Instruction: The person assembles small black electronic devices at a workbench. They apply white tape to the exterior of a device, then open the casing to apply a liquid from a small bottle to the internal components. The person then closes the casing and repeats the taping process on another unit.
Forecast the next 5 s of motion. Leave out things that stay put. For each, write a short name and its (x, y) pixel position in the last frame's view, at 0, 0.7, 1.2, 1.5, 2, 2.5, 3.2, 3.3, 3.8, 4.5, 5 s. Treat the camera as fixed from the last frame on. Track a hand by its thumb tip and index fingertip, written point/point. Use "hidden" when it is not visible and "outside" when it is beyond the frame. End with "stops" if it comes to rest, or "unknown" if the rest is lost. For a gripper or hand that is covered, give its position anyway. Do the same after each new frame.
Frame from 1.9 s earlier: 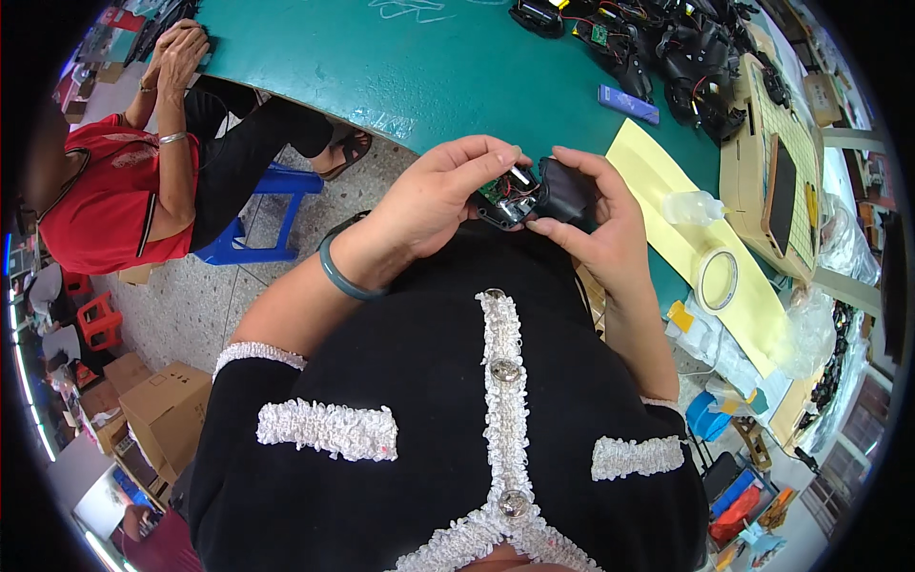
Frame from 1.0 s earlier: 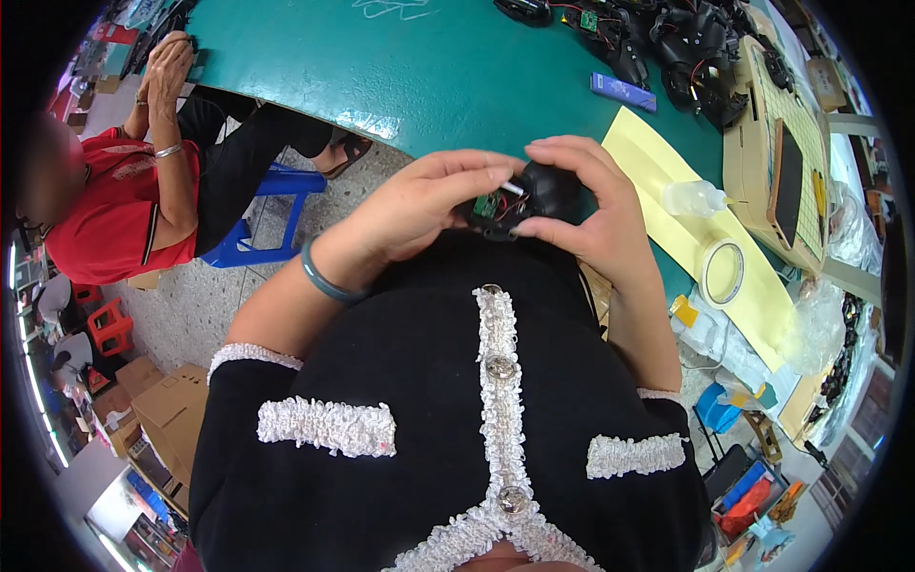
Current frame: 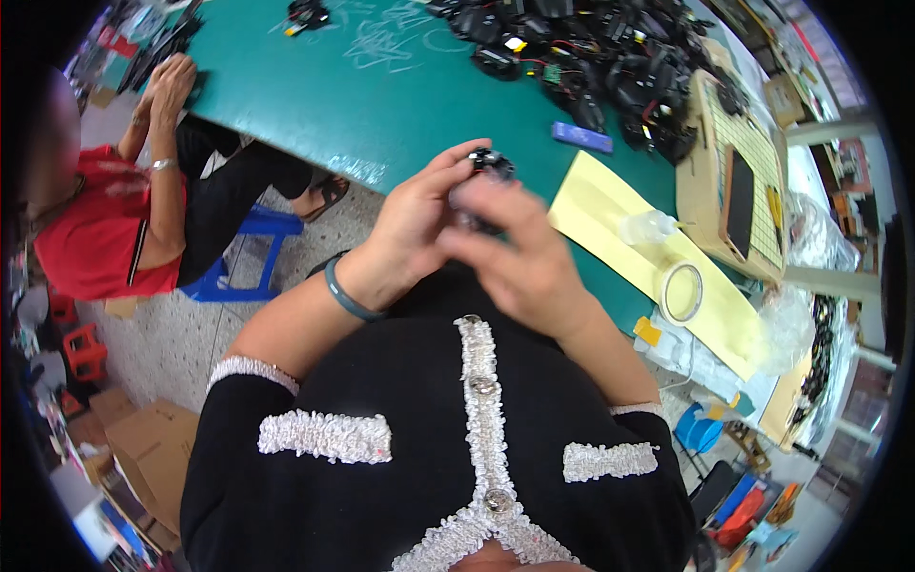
black electronic device with rounded cover: (483, 174) (490, 265) (479, 269) (478, 267) (478, 266) (477, 256) stops
small translucent squeeze bottle: (646, 227) (641, 220) (593, 250) (591, 249) (586, 247) (598, 251) (591, 271) (590, 270) (575, 272) (592, 264) (579, 268)
left hand: (468, 161)/(490, 143) (500, 242)/(519, 221) (499, 245)/(507, 225) (498, 243)/(504, 222) (499, 242)/(506, 221) (496, 228)/(504, 211) (487, 214)/(499, 203) stops
right hand: (472, 260)/(448, 242) (615, 236)/(649, 210) (602, 269)/(604, 235) (606, 265)/(601, 236) (603, 262)/(597, 236) (615, 268)/(611, 239) (607, 288)/(605, 261) (607, 287)/(603, 261) (596, 288)/(590, 264) (612, 281)/(607, 254) (605, 285)/(595, 260)

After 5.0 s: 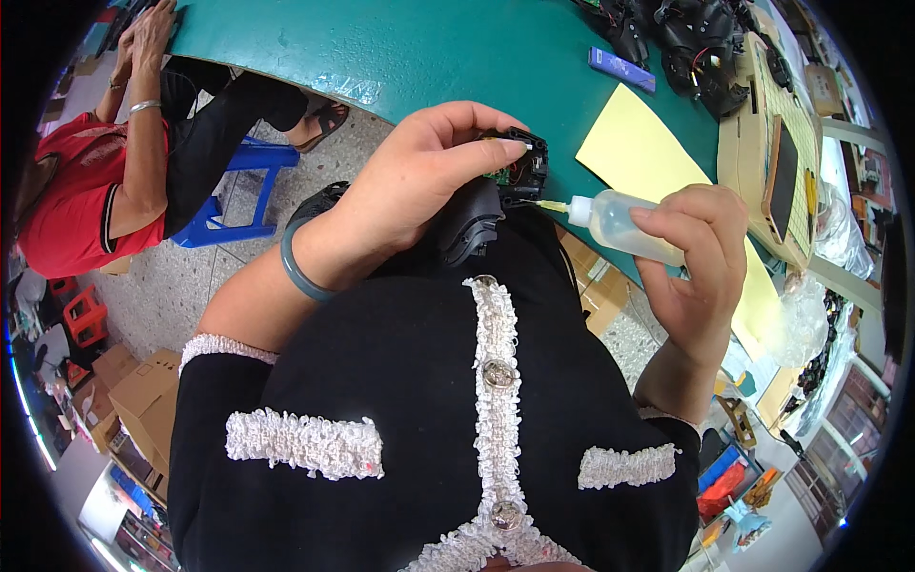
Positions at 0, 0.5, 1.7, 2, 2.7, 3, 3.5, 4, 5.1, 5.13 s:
black electronic device with rounded cover: (496, 186) (497, 174) (544, 98) (556, 139) (560, 136) (561, 148) (554, 152) (543, 155) (573, 196) (573, 196)
small translucent squeeze bottle: (629, 226) (655, 218) (699, 182) stops
left hand: (514, 145)/(528, 132) (505, 132)/(521, 124) (504, 88)/(508, 42) (517, 145)/(536, 94) (516, 147)/(526, 97) (515, 153)/(532, 103) (519, 141)/(530, 88) (520, 143)/(531, 74) (533, 258)/(568, 130) (533, 258)/(570, 131)
right hand: (643, 245)/(641, 216) (658, 239)/(681, 185) (594, 119)/(564, 98) (561, 165)/(600, 120) (581, 175)/(640, 102) (576, 212)/(606, 118) (572, 215)/(601, 141) (514, 239)/(594, 156) (541, 260)/(612, 157) (542, 259)/(613, 156)

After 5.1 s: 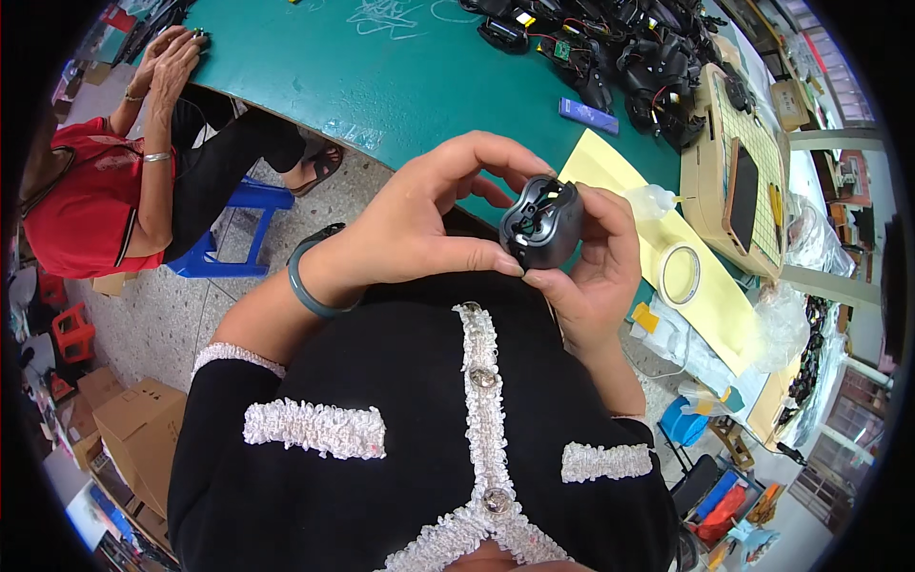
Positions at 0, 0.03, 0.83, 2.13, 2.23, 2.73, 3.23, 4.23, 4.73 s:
black electronic device with rounded cover: (542, 223) (542, 224) (540, 222) (504, 183) (495, 185) (507, 193) (510, 181) (502, 176) (516, 214)
open black device with exposed battery: hidden hidden (278, 35) (278, 35) (278, 35) (278, 35) (278, 35) (278, 35) (294, 26)
left hand: (510, 277)/(535, 168) (510, 277)/(536, 168) (511, 284)/(538, 169) (493, 204)/(520, 161) (490, 198)/(510, 159) (493, 207)/(506, 175) (508, 176)/(511, 162) (516, 194)/(513, 159) (324, 35)/(301, 2)
right hand: (517, 280)/(575, 189) (518, 279)/(575, 189) (525, 277)/(566, 186) (508, 210)/(532, 178) (506, 207)/(523, 175) (509, 212)/(527, 185) (525, 180)/(526, 170) (526, 176)/(527, 168) (528, 208)/(534, 191)

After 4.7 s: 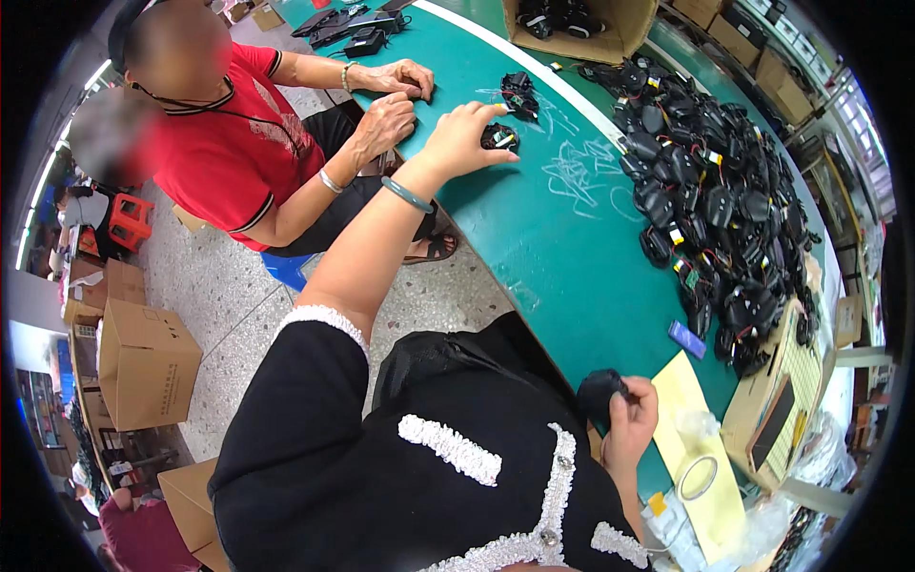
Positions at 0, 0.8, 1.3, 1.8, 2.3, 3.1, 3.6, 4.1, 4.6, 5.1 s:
black electronic device with rounded cover: (602, 396) (601, 403) (599, 402) (599, 399) (593, 395) (588, 392) (608, 429) (586, 445) (595, 437) (592, 396)
roll of white tape: (696, 478) (696, 478) (696, 478) (696, 478) (696, 478) (696, 478) (658, 472) (638, 447) (645, 440) (635, 450)
open black device with exposed battery: (495, 139) (496, 139) (494, 140) (497, 137) (491, 140) (504, 158) stops
left hand: (511, 157)/(502, 110) (510, 161)/(502, 136) (511, 160)/(502, 132) (509, 161)/(495, 145) (502, 158)/(489, 132) (599, 381)/(607, 376) (613, 427)/(622, 418) (571, 457)/(612, 442) (581, 446)/(621, 431) (606, 369)/(613, 375)
right hand: (613, 396)/(623, 383) (605, 409)/(621, 389) (603, 407)/(620, 388) (604, 404)/(619, 387) (596, 397)/(613, 383) (622, 448)/(646, 434) (643, 492)/(647, 486) (617, 463)/(621, 455) (618, 450)/(629, 438) (629, 446)/(635, 428)

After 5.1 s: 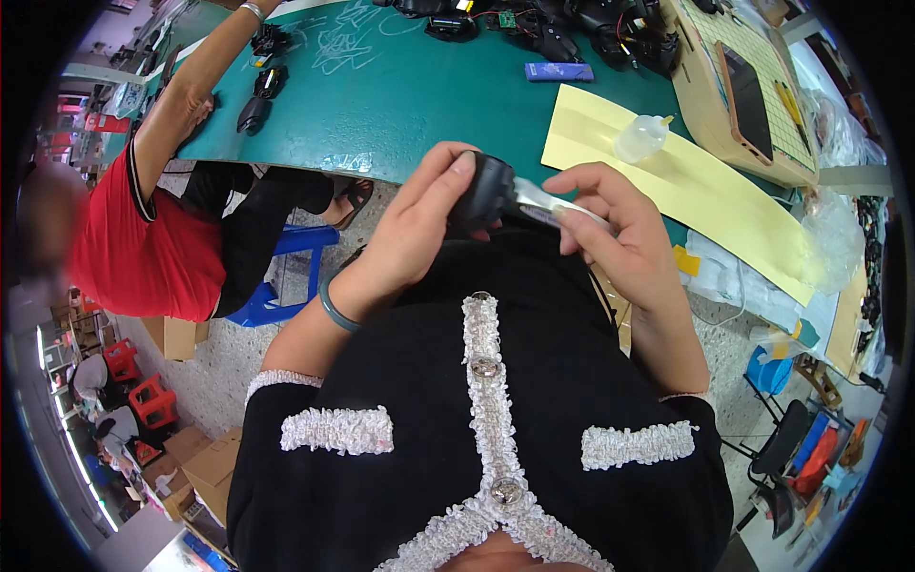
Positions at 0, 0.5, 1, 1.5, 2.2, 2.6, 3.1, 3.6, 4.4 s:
black electronic device with rounded cover: (480, 193) (473, 183) (468, 189) (461, 184) (438, 155) (469, 186) (453, 174) (467, 174) (465, 173)
roll of white tape: (565, 210) (553, 211) (551, 204) (535, 166) (543, 179) (532, 164) (523, 174) (535, 173) (539, 148)
left hand: (460, 157)/(490, 159) (492, 179)/(478, 162) (475, 186)/(475, 165) (467, 216)/(477, 161) (423, 155)/(422, 123) (445, 183)/(462, 144) (488, 201)/(470, 128) (480, 203)/(466, 124) (489, 212)/(463, 130)
right hand: (564, 214)/(554, 189) (532, 209)/(537, 186) (522, 204)/(520, 195) (528, 207)/(524, 192) (519, 190)/(514, 178) (520, 188)/(509, 174) (496, 190)/(491, 177) (508, 194)/(515, 184) (506, 187)/(511, 175)

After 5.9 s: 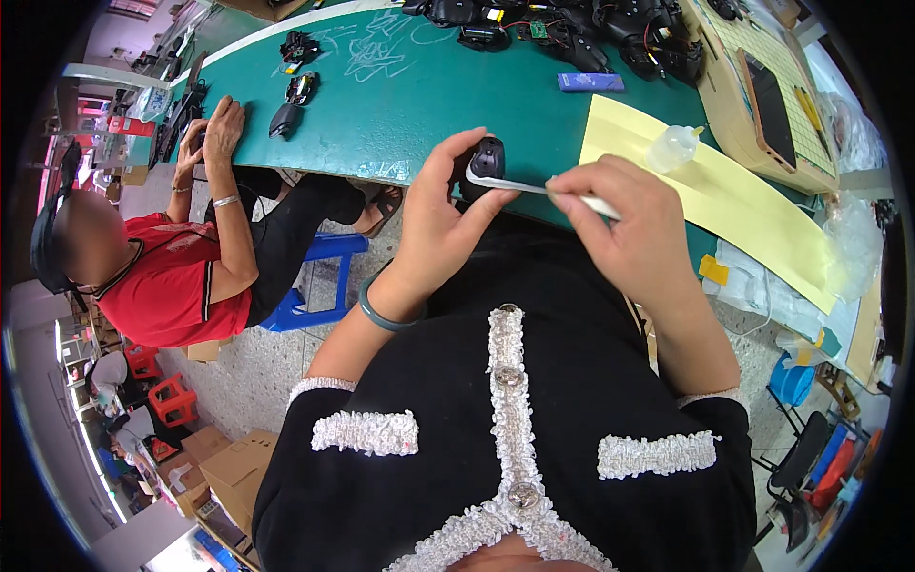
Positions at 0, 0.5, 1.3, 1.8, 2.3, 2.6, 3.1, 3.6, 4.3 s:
black electronic device with rounded cover: (485, 166) (509, 182) (490, 191) (483, 201) (502, 271) (443, 185) (500, 209) (509, 243) (504, 236)
roll of white tape: (592, 202) (595, 190) (585, 194) (573, 199) (593, 99) (565, 133) (573, 133) stops
left hand: (507, 197)/(480, 133) (515, 192)/(518, 140) (499, 203)/(496, 165) (485, 220)/(495, 180) (505, 269)/(508, 230) (461, 202)/(435, 158) (512, 233)/(502, 186) (518, 278)/(500, 224) (485, 253)/(510, 205)
right hand: (563, 202)/(564, 196) (564, 190)/(560, 182) (558, 198)/(553, 182) (567, 215)/(564, 204) (572, 100)/(572, 90) (533, 154)/(543, 108) (521, 238)/(538, 188) (524, 280)/(547, 203) (546, 256)/(556, 238)

